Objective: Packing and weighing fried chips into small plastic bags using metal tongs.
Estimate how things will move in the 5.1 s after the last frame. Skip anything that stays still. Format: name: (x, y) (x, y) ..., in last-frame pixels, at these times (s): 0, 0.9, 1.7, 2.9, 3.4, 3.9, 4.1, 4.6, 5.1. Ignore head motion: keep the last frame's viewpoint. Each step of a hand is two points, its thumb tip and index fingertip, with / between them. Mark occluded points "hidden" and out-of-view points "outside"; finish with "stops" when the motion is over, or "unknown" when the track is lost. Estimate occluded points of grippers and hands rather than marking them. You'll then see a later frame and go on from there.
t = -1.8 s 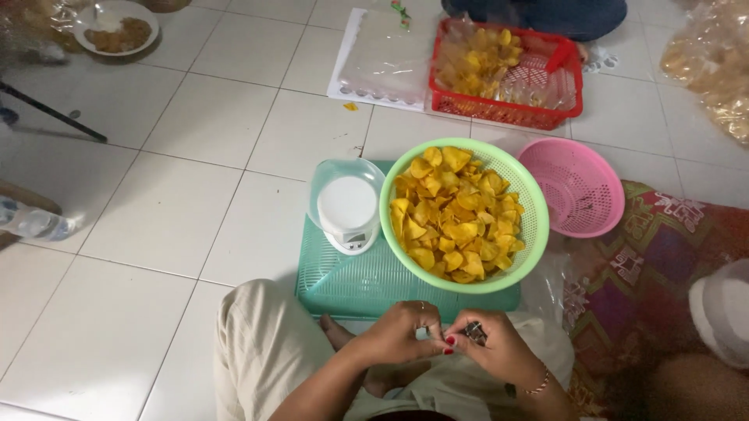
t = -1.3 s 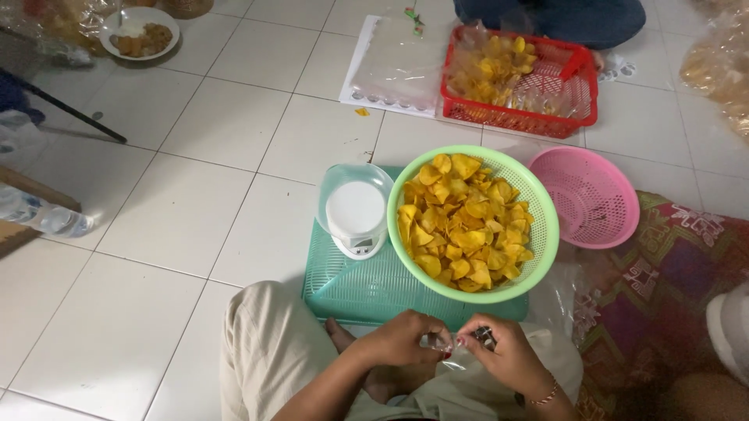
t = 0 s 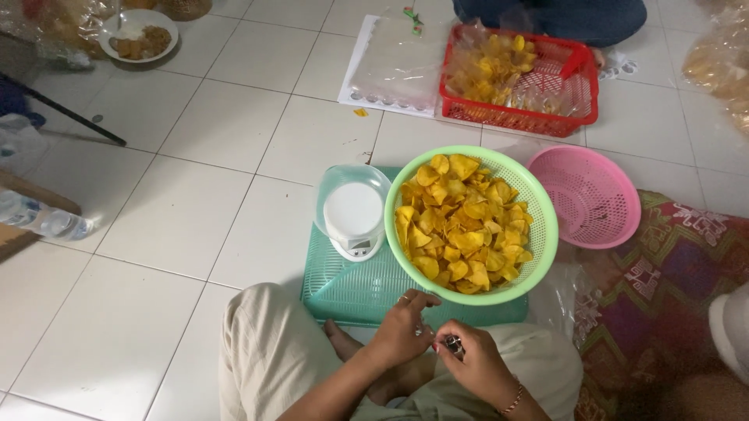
small clear plastic bag: (429, 339) (437, 334) (429, 326) (374, 311) (364, 289) (365, 283) (360, 283) (352, 270) (350, 269)
metal tongs: (453, 345) (473, 341) (472, 357) (455, 353) (460, 374) (450, 380) (453, 385) (524, 276) (513, 246)
left hand: (426, 330)/(436, 302) (438, 352)/(452, 311) (408, 298)/(425, 273) (423, 325)/(400, 274) (408, 326)/(423, 281) (408, 318)/(406, 275) (402, 310)/(399, 275) (361, 284)/(367, 264) (355, 284)/(366, 262)
right hand: (439, 350)/(439, 343) (436, 347)/(442, 332) (444, 333)/(444, 325) (438, 337)/(428, 327) (453, 348)/(415, 321) (443, 345)/(412, 310) (451, 341)/(411, 312) (576, 229)/(559, 235) (485, 267)/(501, 212)

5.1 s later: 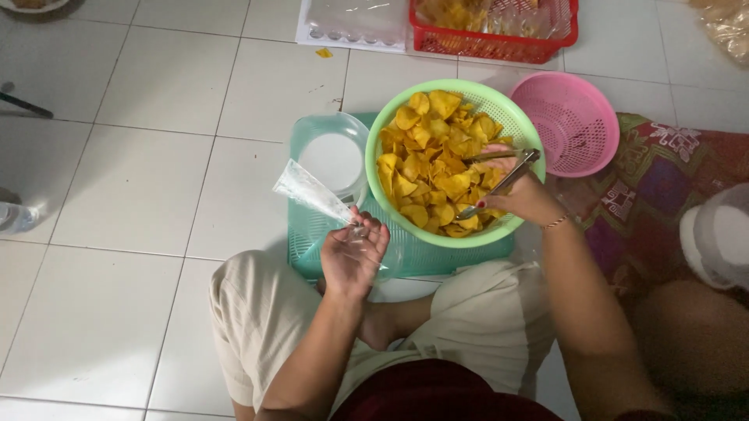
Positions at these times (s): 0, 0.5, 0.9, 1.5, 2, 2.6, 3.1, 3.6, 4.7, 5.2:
small clear plastic bag: (337, 216) (341, 214) (341, 212) (343, 213) (344, 213) (342, 214) (345, 208) (370, 224) (375, 227) (377, 224)
metal tongs: (501, 179) (516, 176) (540, 176) (501, 186) (516, 188) (487, 205) (545, 234) (481, 280) (463, 277) (469, 281)
yellow fried chip: hidden hidden hidden hidden hidden hidden (458, 222) (388, 239) (386, 230) (389, 227)
left hand: (344, 231)/(353, 208) (349, 233)/(358, 207) (350, 233)/(359, 208) (351, 233)/(359, 208) (352, 235)/(360, 210) (351, 235)/(359, 210) (355, 224)/(364, 205) (366, 218)/(381, 197) (382, 231)/(392, 207) (383, 231)/(396, 207)
right hand: (474, 203)/(489, 144) (482, 184)/(506, 164) (494, 194)/(551, 146) (470, 204)/(494, 167) (485, 197)/(507, 167) (460, 202)/(482, 184) (492, 239)/(514, 216) (441, 284)/(458, 265) (429, 272)/(447, 258) (433, 273)/(449, 260)

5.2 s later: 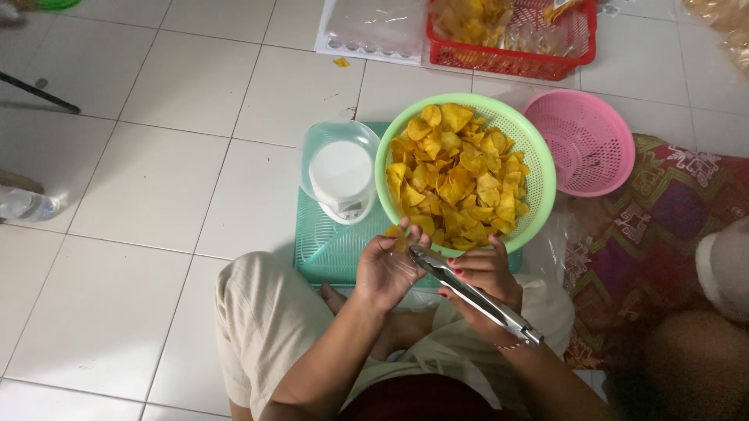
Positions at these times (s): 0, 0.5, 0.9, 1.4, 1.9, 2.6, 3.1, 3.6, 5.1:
small clear plastic bag: (384, 234) (382, 236) (383, 239) (382, 238) (385, 243) (386, 246) stops
metal tongs: (474, 295) (478, 298) (481, 298) (487, 297) (546, 245) (516, 227) (536, 233) (512, 238) (534, 215)
yellow fried chip: (396, 237) (393, 243) (395, 246) (392, 244) (381, 241) stops
left hand: (390, 241)/(404, 217) (382, 234)/(393, 214) (387, 240)/(396, 216) (383, 240)/(390, 216) (372, 236)/(381, 211) (376, 238)/(384, 214) stops
right hand: (437, 285)/(454, 273) (439, 289)/(456, 277) (440, 288)/(458, 276) (447, 292)/(466, 276) (500, 248)/(535, 226) (483, 233)/(519, 207) (500, 227)/(521, 216) (482, 229)/(501, 218) (501, 211)/(517, 202)

